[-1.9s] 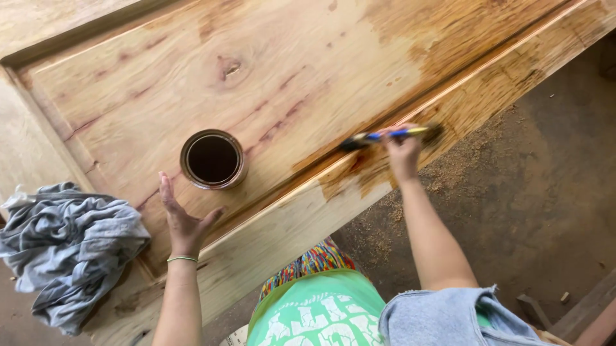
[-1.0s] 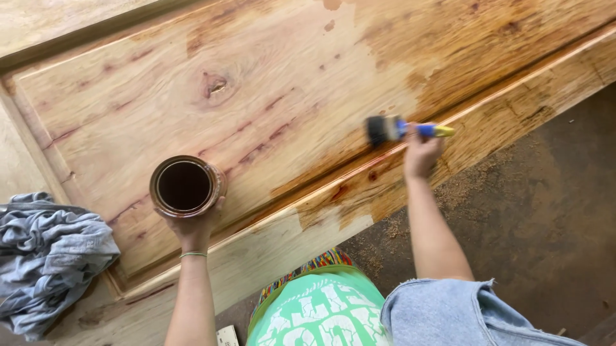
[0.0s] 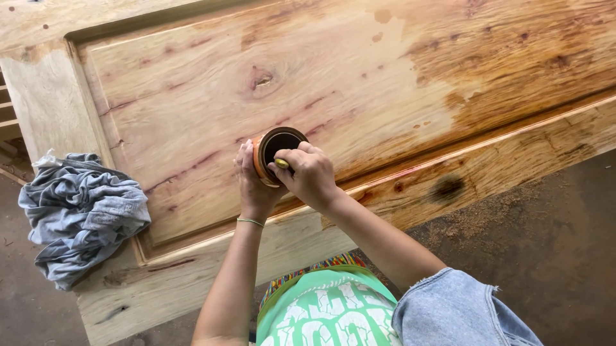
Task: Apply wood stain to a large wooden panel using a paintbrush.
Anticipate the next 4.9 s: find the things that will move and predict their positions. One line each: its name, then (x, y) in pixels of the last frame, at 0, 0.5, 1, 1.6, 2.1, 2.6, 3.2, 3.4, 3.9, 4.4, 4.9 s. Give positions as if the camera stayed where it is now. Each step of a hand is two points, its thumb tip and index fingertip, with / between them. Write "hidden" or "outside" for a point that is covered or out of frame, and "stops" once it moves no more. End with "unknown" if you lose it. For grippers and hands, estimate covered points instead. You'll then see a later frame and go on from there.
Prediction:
open can of wood stain: (279, 157) (280, 152) (284, 153) (255, 156) (201, 178) stops
paintbrush with blue and yellow handle: (279, 162) (301, 142) (311, 137) (373, 145) (465, 144) (302, 216) (483, 136) (341, 159) (490, 116) (373, 122) (471, 126)
left hand: (295, 174)/(253, 144) (290, 176)/(251, 141) (294, 176)/(255, 141) (285, 172)/(230, 146) (239, 191)/(185, 177) (242, 192)/(199, 176) stops
right hand: (275, 163)/(278, 157) (298, 138)/(304, 135) (307, 135)/(315, 131) (395, 137)/(396, 146) (472, 136)/(481, 136) (303, 222)/(302, 219) (473, 132)/(480, 133) (337, 171)/(336, 167) (490, 109)/(495, 111) (374, 124)/(376, 123) (469, 128)/(472, 128)

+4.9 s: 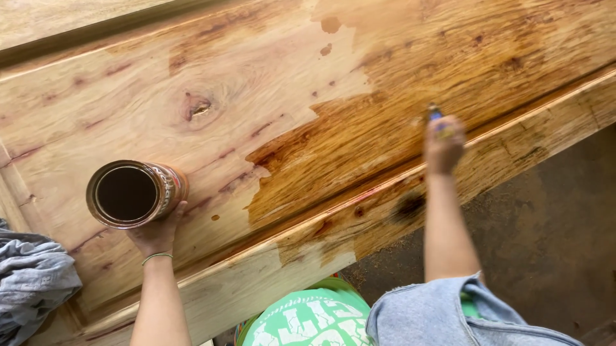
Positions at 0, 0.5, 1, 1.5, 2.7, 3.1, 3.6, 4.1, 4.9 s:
open can of wood stain: (135, 194) (132, 190) (130, 186) (125, 188) (143, 140) (141, 138) (141, 136) (141, 133) (135, 141)
paintbrush with blue and yellow handle: (437, 119) (455, 123) (297, 214) (439, 152) (153, 151) (125, 144) (81, 145) (86, 134) (288, 126)
left hand: (190, 205)/(134, 194) (189, 205)/(134, 193) (185, 202)/(129, 192) (180, 202)/(121, 194) (172, 170)/(98, 140) (171, 167)/(104, 136) (175, 166)/(102, 136) (175, 166)/(101, 135) (172, 167)/(100, 147)
right hand: (436, 121)/(439, 122) (446, 113)/(452, 117) (297, 213)/(299, 216) (436, 149)/(436, 153) (137, 145)/(153, 142) (102, 151)/(123, 140) (43, 152)/(66, 136) (88, 138)/(89, 127) (299, 113)/(308, 112)

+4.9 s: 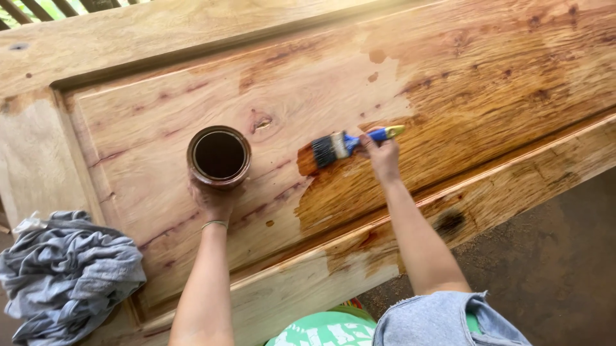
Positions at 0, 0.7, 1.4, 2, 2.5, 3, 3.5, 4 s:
paintbrush with blue and yellow handle: (352, 143) (309, 148) (352, 141) (402, 165) (309, 183) (392, 71) (381, 62) (287, 75)
left hand: (248, 181)/(191, 163) (248, 181)/(203, 171) (247, 179)/(203, 170) (245, 184)/(197, 174) (247, 182)/(198, 169) (247, 182)/(197, 167) (247, 177)/(198, 164) (244, 180)/(202, 166)
right hand: (364, 132)/(371, 130) (307, 149)/(309, 147) (350, 152)/(349, 151) (402, 161)/(406, 163) (310, 182)/(311, 183) (388, 74)/(396, 72) (387, 54)/(391, 54) (280, 82)/(281, 76)

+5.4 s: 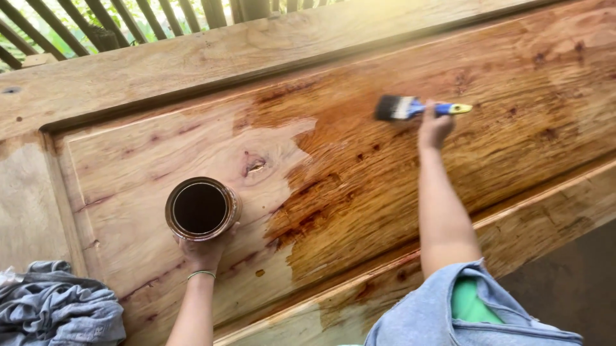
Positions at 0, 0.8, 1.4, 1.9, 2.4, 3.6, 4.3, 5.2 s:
open can of wood stain: (203, 210) (195, 209) (204, 190) (192, 223) (174, 322) outside (92, 332) outside
paintbrush with blue and yellow handle: (419, 109) (323, 126) (311, 202) (335, 274) outside outside outside outside
left hand: (237, 224)/(192, 210) (236, 224)/(185, 212) (241, 215)/(188, 200) (155, 238)/(177, 215) (193, 341)/(131, 323) outside (132, 343)/(43, 336) outside
right hand: (428, 102)/(429, 104) (328, 120)/(329, 119) (303, 215)/(302, 207) (337, 270)/(340, 269) outside outside (171, 341)/(180, 333) outside

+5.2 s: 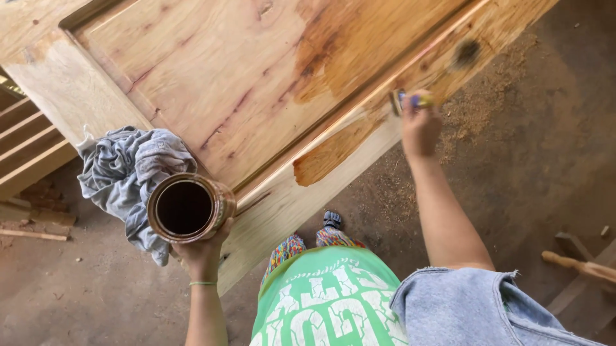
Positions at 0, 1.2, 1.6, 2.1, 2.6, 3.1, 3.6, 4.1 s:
open can of wood stain: (190, 208) (208, 270) (212, 265) (215, 262) (217, 252) (214, 252) (217, 259) (210, 268)
paintbrush with blue and yellow handle: (408, 101) (343, 192) (410, 143) (411, 122) (476, 83) (504, 59) (327, 170) (460, 126)
left hand: (230, 223)/(177, 209) (247, 259)/(195, 272) (247, 256)/(198, 267) (249, 249)/(203, 262) (250, 241)/(204, 258) (250, 240)/(206, 258) (251, 246)/(206, 263) (248, 252)/(196, 273)
right hand: (396, 99)/(402, 99) (342, 201)/(344, 202) (415, 140)/(414, 141) (402, 127)/(404, 135) (479, 82)/(479, 85) (503, 54)/(502, 56) (329, 178)/(330, 175) (459, 119)/(460, 120)

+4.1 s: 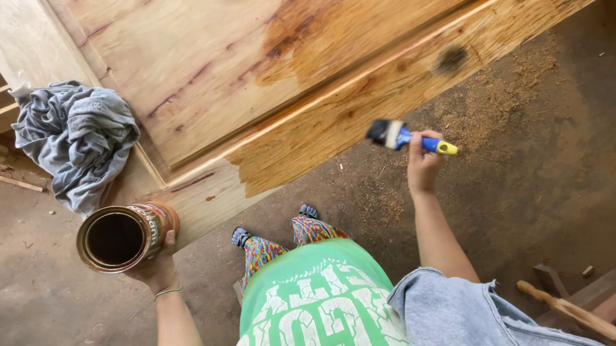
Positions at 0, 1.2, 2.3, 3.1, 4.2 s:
open can of wood stain: (125, 236) (91, 244) (78, 263) (81, 263) (129, 246)
paintbrush with blue and yellow handle: (408, 138) (173, 244) (196, 142) (216, 125) (228, 149)
left hand: (171, 228)/(109, 239) (135, 253)/(79, 242) (129, 268)/(67, 261) (125, 270)/(71, 261) (173, 256)/(112, 246)
right hand: (408, 132)/(410, 133) (177, 255)/(172, 248) (179, 134)/(190, 133) (203, 110)/(206, 99) (213, 133)/(231, 133)

